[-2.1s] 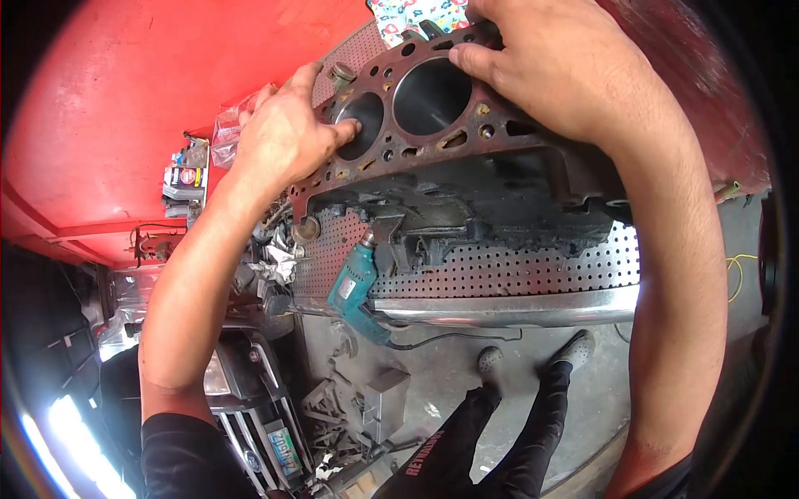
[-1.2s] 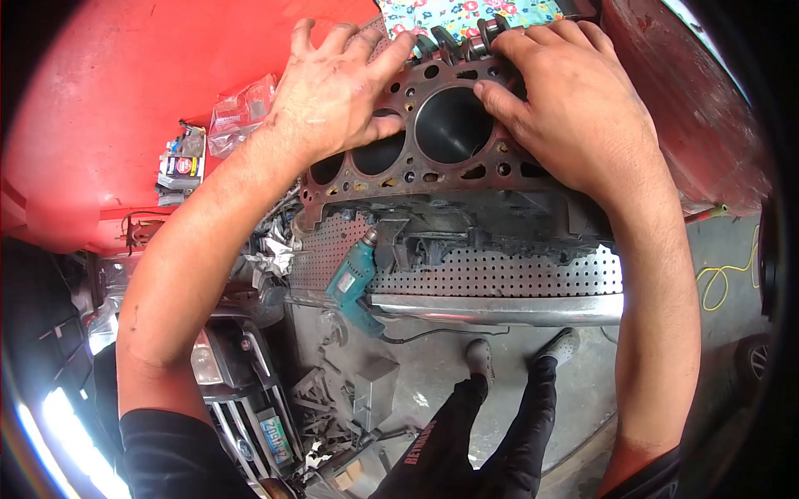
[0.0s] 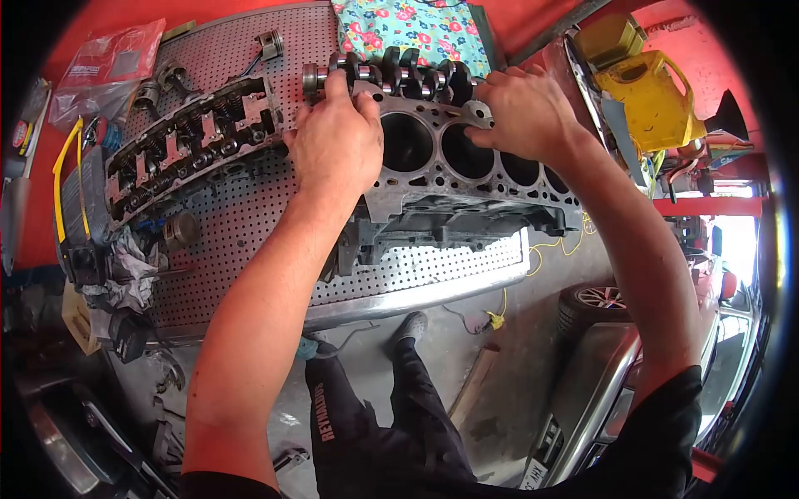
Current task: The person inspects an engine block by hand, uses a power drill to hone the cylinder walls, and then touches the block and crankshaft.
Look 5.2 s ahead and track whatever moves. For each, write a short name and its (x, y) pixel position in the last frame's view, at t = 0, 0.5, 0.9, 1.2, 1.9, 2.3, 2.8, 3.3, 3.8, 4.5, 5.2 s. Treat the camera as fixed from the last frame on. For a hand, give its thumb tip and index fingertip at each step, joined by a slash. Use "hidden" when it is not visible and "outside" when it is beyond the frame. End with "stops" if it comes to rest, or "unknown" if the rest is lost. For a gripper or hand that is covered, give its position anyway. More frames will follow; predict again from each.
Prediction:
left hand: (366, 96)/(336, 76) (364, 101)/(333, 84) (345, 100)/(321, 64) (542, 209)/(498, 170) (536, 147)/(507, 128) (526, 145)/(494, 132) (527, 130)/(517, 129) (440, 215)/(440, 169) (476, 215)/(467, 169) (306, 477)/(303, 470) (262, 331)/(243, 317)
right hand: (478, 130)/(489, 99) (481, 126)/(487, 94) (532, 141)/(545, 115) (540, 141)/(543, 123) (540, 146)/(537, 125) (537, 146)/(536, 124) (538, 144)/(534, 125) (543, 144)/(538, 128) (541, 142)/(537, 125) (408, 116)/(404, 127) (324, 389)/(322, 353)

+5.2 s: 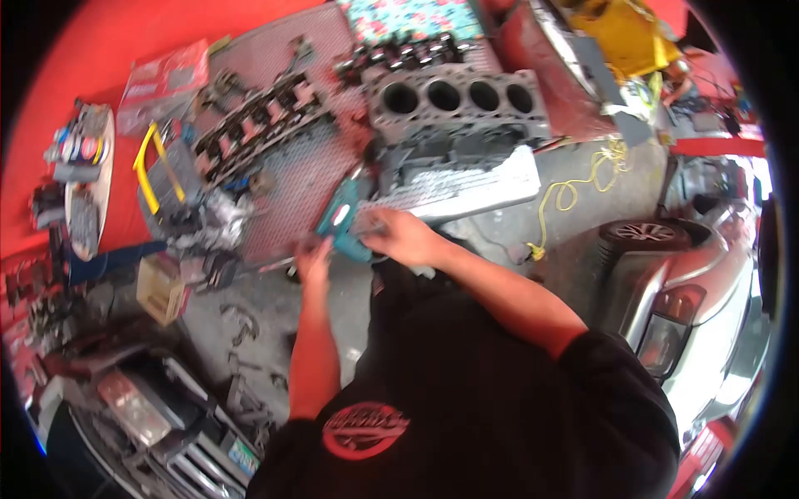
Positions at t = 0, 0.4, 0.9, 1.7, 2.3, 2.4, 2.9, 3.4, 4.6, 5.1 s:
teal power drill with honing attachment: (341, 212) (344, 205) (335, 204) (423, 174) (602, 77) (604, 74) (606, 63) (598, 56) (578, 59) (575, 64)
left hand: (329, 240)/(314, 236) (344, 227)/(333, 225) (334, 225)/(336, 223) (366, 285)/(313, 259) (588, 176)/(553, 148) (590, 166)/(557, 136) (590, 122)/(580, 113) (584, 105)/(574, 99) (562, 104)/(554, 100) (555, 112)/(546, 107)
right hand: (368, 242)/(367, 223) (443, 269)/(445, 250) (383, 268)/(385, 248) (374, 235)/(329, 203) (577, 106)/(597, 69) (581, 96)/(598, 61) (573, 76)/(584, 49) (564, 69)/(574, 41) (550, 73)/(564, 48) (555, 83)/(571, 55)

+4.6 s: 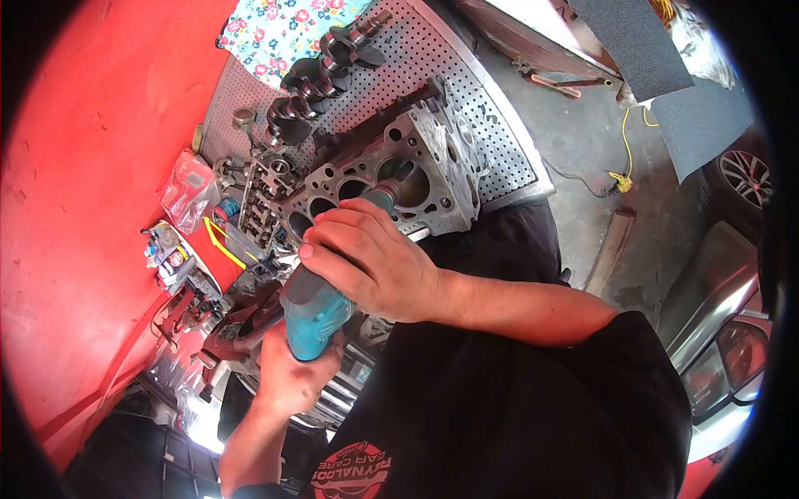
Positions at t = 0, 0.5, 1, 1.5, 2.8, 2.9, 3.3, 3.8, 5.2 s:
teal power drill with honing attachment: (332, 262) (351, 250) (359, 240) (367, 232) (379, 204) (379, 208) (386, 208) (375, 214) (338, 250)
left hand: (335, 348)/(335, 333) (351, 331)/(349, 315) (365, 310)/(359, 300) (376, 299)/(370, 285) (372, 267)/(371, 266) (370, 272)/(371, 267) (386, 267)/(379, 266) (381, 279)/(377, 270) (345, 311)/(343, 309)
right hand: (331, 273)/(301, 252) (346, 283)/(317, 262) (360, 265)/(332, 228) (371, 248)/(348, 212) (394, 331)/(374, 326) (409, 277)/(399, 224) (396, 228)/(371, 151) (377, 234)/(388, 155) (334, 275)/(299, 257)

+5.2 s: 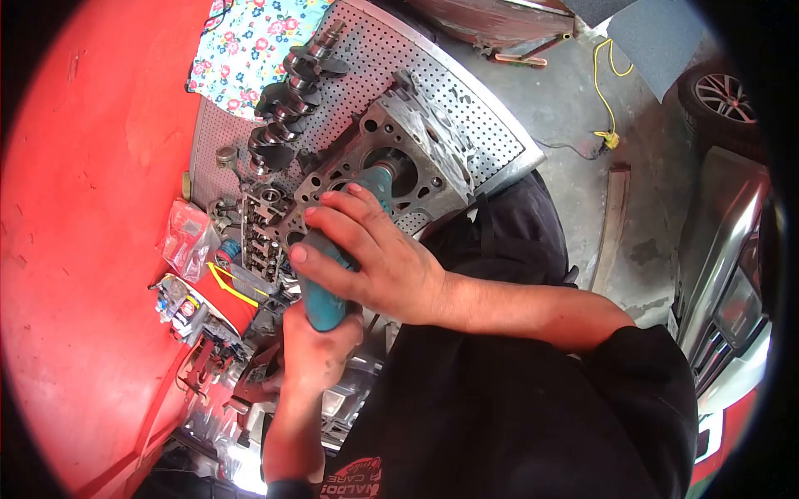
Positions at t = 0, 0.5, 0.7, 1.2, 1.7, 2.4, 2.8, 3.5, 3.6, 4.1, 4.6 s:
teal power drill with honing attachment: (335, 247) (352, 215) (359, 214) (361, 207) (360, 210) (326, 267) (304, 299) (318, 277) (321, 272) (336, 258) (351, 245)
left hand: (355, 313)/(353, 311) (366, 281)/(368, 277) (370, 275)/(372, 270) (372, 272)/(375, 266) (375, 271)/(376, 266) (352, 327)/(348, 320) (335, 376)/(325, 335) (349, 342)/(345, 328) (350, 339)/(348, 328) (363, 328)/(359, 320) (375, 311)/(369, 304)
right hand: (336, 274)/(292, 255) (354, 238)/(316, 203) (358, 233)/(325, 191) (364, 227)/(333, 183) (360, 239)/(336, 184) (338, 281)/(294, 258) (312, 322)/(268, 309) (330, 288)/(286, 266) (333, 284)/(291, 262) (349, 270)/(310, 246) (365, 252)/(330, 224)

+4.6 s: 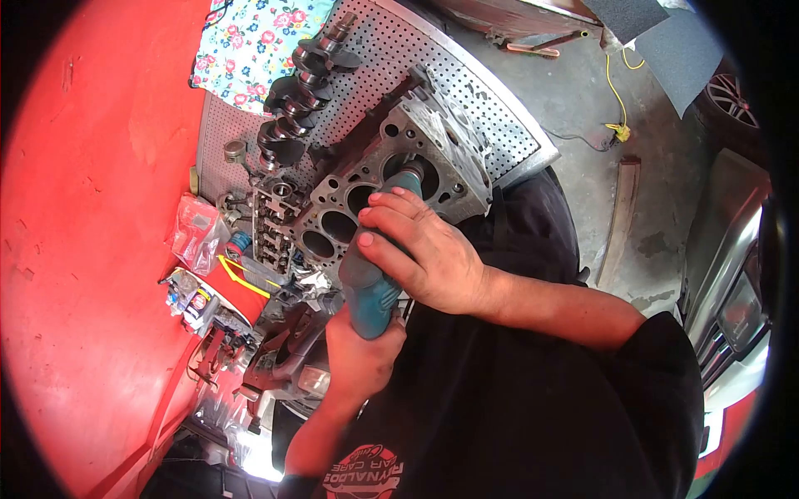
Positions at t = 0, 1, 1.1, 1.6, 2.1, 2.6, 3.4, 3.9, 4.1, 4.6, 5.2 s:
teal power drill with honing attachment: (375, 254) (386, 225) (386, 223) (385, 215) (381, 215) (367, 245) (344, 294) (343, 298) (347, 286) (359, 273) (370, 260)
left hand: (397, 317)/(390, 309) (406, 287)/(397, 278) (407, 284)/(398, 275) (406, 276)/(398, 271) (402, 277)/(399, 274) (389, 308)/(387, 301) (369, 362)/(361, 335) (368, 369)/(361, 342) (374, 359)/(368, 334) (385, 337)/(377, 325) (393, 324)/(385, 316)
right hand: (389, 263)/(356, 240) (397, 232)/(372, 195) (398, 228)/(373, 191) (400, 219)/(376, 180) (396, 225)/(372, 185) (380, 257)/(342, 231) (350, 316)/(308, 322) (348, 320)/(308, 325) (353, 309)/(312, 307) (366, 291)/(327, 287) (380, 272)/(342, 261)

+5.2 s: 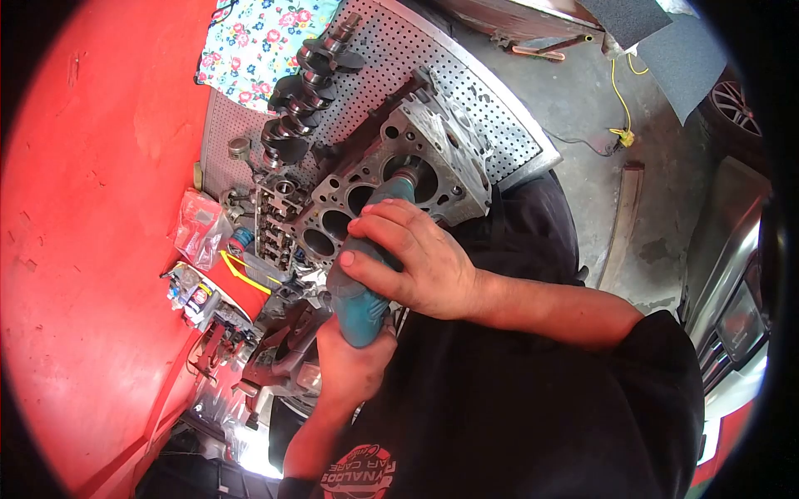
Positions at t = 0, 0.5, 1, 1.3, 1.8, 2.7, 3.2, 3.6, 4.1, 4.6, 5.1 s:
teal power drill with honing attachment: (367, 259) (374, 250) (377, 243) (381, 239) (383, 226) (378, 232) (361, 264) (349, 283) (335, 298) (337, 296) (345, 285)
left hand: (389, 323)/(381, 315) (396, 309)/(389, 302) (401, 301)/(393, 295) (402, 294)/(395, 287) (403, 283)/(396, 278) (396, 292)/(393, 283) (382, 325)/(378, 318) (373, 342)/(368, 329) (364, 368)/(357, 342) (367, 364)/(358, 340) (370, 349)/(365, 332)
right hand: (377, 272)/(339, 260) (384, 258)/(351, 241) (387, 247)/(357, 227) (389, 243)/(363, 217) (391, 230)/(365, 200) (387, 241)/(360, 210) (370, 275)/(335, 255) (357, 299)/(315, 290) (341, 322)/(298, 321) (342, 317)/(300, 314) (354, 299)/(311, 292)

